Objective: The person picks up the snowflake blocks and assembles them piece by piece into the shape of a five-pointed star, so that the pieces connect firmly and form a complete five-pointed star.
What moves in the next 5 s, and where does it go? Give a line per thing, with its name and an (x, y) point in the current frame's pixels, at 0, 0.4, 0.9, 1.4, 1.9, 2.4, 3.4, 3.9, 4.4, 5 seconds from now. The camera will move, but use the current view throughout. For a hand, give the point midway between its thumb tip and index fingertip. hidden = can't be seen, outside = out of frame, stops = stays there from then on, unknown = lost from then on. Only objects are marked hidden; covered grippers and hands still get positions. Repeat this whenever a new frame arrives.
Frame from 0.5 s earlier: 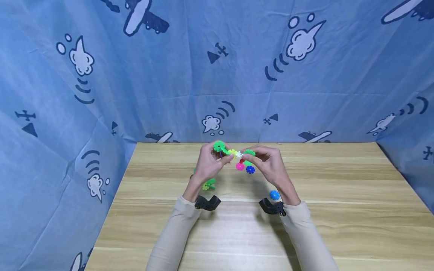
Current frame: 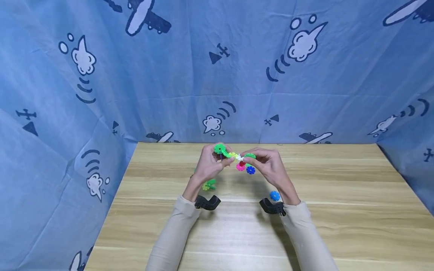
white, red and green snowflake block cluster: (244, 159) (245, 160) (244, 160) (247, 157) (246, 159) (246, 159) (247, 161) (248, 163) (247, 150) (247, 147)
right hand: (250, 159) (250, 159) (251, 159) (253, 158) (252, 159) (251, 159) (253, 161) (254, 162) (254, 152) (257, 151)

